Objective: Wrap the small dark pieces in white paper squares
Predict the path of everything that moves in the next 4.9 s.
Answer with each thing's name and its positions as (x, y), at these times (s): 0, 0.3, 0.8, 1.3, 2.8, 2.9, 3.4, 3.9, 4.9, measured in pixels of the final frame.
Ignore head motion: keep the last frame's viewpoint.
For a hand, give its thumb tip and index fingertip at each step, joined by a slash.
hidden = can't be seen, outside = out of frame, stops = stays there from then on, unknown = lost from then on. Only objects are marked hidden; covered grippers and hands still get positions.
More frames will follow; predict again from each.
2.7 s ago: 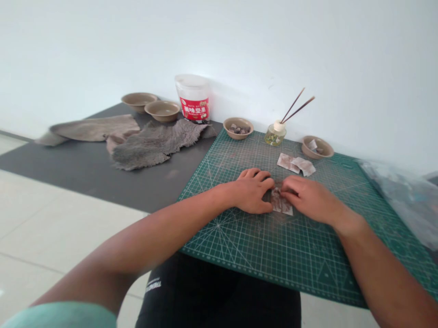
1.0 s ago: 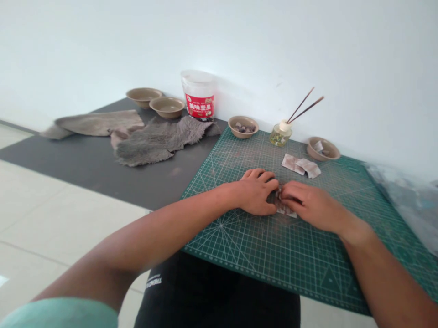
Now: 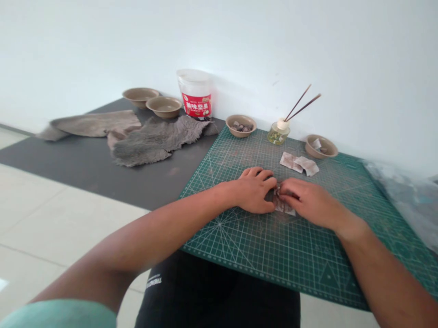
right hand: (288, 196)/(289, 201) (287, 202)/(289, 206) (289, 195)/(290, 198) (289, 205)/(291, 209) (296, 186)/(294, 187) (287, 199)/(286, 199) (286, 201)/(289, 205) (289, 200)/(292, 204) (287, 198)/(290, 202)

